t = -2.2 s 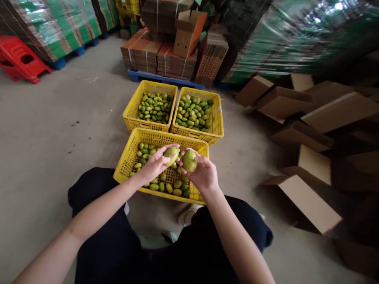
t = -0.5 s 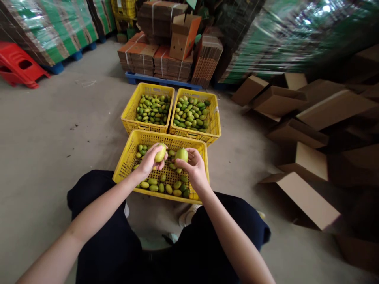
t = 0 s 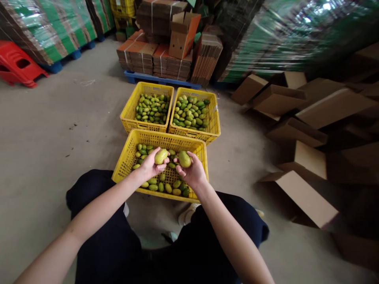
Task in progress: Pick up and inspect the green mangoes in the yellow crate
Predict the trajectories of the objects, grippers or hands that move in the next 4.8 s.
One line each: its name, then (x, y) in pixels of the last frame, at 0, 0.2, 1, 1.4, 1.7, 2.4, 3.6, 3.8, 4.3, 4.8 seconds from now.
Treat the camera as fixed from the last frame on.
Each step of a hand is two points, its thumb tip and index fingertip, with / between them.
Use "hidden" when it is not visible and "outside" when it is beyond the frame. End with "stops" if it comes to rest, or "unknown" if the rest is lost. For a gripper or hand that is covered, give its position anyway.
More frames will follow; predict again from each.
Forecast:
yellow-green mango: (161, 156) (162, 156) (170, 157) (168, 159) (170, 161) (169, 158) (167, 156) (165, 157) (159, 152) (156, 149)
green mango: (184, 159) (184, 159) (181, 162) (181, 162) (182, 163) (182, 157) (179, 156) (178, 157) (175, 154) (173, 152)
left hand: (162, 146)/(167, 154) (161, 149)/(167, 154) (171, 152)/(176, 150) (172, 154)/(177, 155) (174, 164)/(179, 156) (170, 164)/(177, 152) (163, 151)/(169, 154) (163, 151)/(168, 154) (160, 145)/(165, 145) (155, 142)/(161, 144)
right hand: (185, 151)/(180, 155) (185, 150)/(177, 155) (181, 154)/(179, 159) (182, 154)/(176, 157) (182, 153)/(178, 158) (176, 164)/(180, 151) (180, 150)/(174, 154) (178, 151)/(172, 155) (172, 151)/(175, 146) (177, 142)/(173, 147)

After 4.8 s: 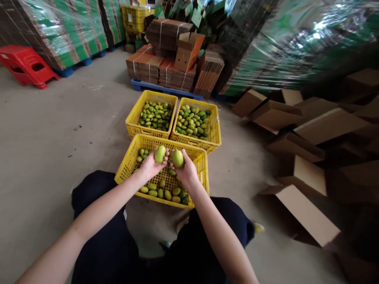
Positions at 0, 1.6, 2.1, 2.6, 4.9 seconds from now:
green mango: (177, 158) (198, 176) (177, 187) hidden hidden
left hand: (159, 148)/(166, 149) (176, 173)/(170, 175) unknown
right hand: (181, 148)/(177, 153) (196, 165)/(195, 165) (172, 181)/(172, 182) unknown

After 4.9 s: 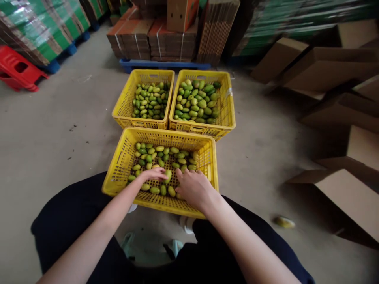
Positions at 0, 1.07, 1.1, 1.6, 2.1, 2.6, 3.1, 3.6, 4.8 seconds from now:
pale yellow-green mango: hidden hidden hidden hidden (149, 159) (151, 144) (160, 153) (149, 151) (143, 154)
green mango: hidden hidden hidden hidden hidden (180, 162) (182, 146) (170, 153) (162, 155)
left hand: (168, 180)/(168, 176) (145, 161)/(148, 158) (144, 161)/(147, 157) (146, 160)/(150, 159) (151, 163)/(148, 159) (148, 136)/(163, 143) (163, 164)/(159, 147) (157, 163)/(147, 144) (153, 164)/(142, 147)
right hand: (178, 188)/(177, 174) (180, 216)/(178, 199) (179, 217)/(178, 200) (183, 209)/(182, 195) (169, 194)/(174, 185) (169, 154)/(173, 157) (176, 152)/(182, 140) (157, 159)/(170, 149) (158, 160)/(158, 147)

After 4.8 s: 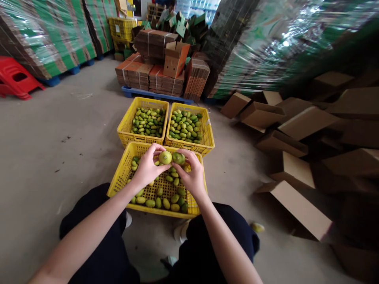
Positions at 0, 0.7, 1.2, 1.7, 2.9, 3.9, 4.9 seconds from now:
pale yellow-green mango: (165, 158) (173, 150) (165, 157) (162, 158) stops
green mango: (178, 159) (188, 152) (178, 159) (181, 163) (182, 166) (184, 167) (185, 170)
left hand: (172, 165)/(165, 153) (178, 157)/(173, 143) (176, 150)/(168, 150) (160, 144)/(166, 151) (160, 152)/(168, 153) (163, 151)/(169, 152) (160, 148)/(167, 146)
right hand: (174, 162)/(175, 153) (185, 156)/(190, 145) (177, 155)/(178, 156) (185, 153)/(181, 159) (188, 151)/(180, 157) (184, 153)/(180, 158) (190, 156)/(187, 157)

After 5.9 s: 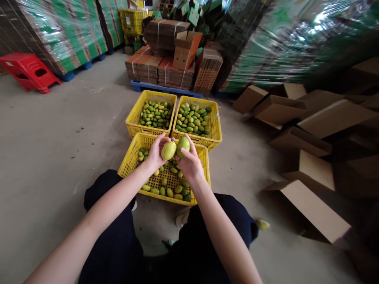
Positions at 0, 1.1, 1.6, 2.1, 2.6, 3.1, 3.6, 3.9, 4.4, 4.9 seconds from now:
pale yellow-green mango: (168, 151) (160, 146) (157, 142) (161, 142) (158, 143) (168, 146) (169, 149) (168, 150) (169, 147) (168, 147)
green mango: (183, 147) (171, 150) (181, 150) (188, 152) (185, 150) (190, 149) (188, 152) (186, 154) (186, 150) (184, 148)
left hand: (166, 133)/(167, 140) (157, 132)/(163, 133) (155, 133)/(159, 132) (156, 134)/(164, 133) (159, 132)/(163, 133) (164, 136)/(171, 129) (166, 139)/(170, 134) (167, 140)/(170, 134) (167, 137)/(170, 127) (163, 136)/(167, 125)
right hand: (181, 148)/(186, 135) (168, 157)/(172, 146) (182, 149)/(177, 144) (191, 142)/(185, 146) (189, 144)/(182, 139) (198, 141)/(195, 137) (196, 142)/(193, 140) (193, 142)/(191, 144) (196, 137)/(192, 139) (194, 137)/(191, 135)

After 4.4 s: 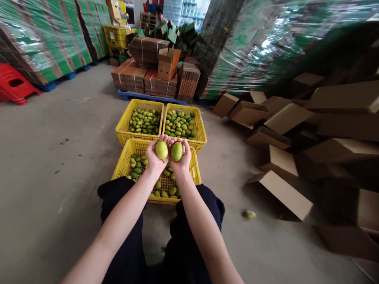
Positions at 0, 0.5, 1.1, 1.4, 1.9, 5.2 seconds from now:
pale yellow-green mango: (161, 150) (160, 149) (154, 147) (145, 156) (137, 153) hidden
green mango: (176, 151) (175, 149) (180, 156) (171, 180) (149, 127) hidden
left hand: (158, 140)/(161, 132) (154, 140)/(158, 130) (150, 138)/(158, 129) (147, 146)/(149, 147) (139, 145)/(139, 143) (168, 177)/(165, 179)
right hand: (184, 138)/(181, 141) (182, 138)/(179, 137) (187, 146)/(183, 143) (166, 171)/(165, 176) (147, 125)/(148, 123) (168, 177)/(166, 176)

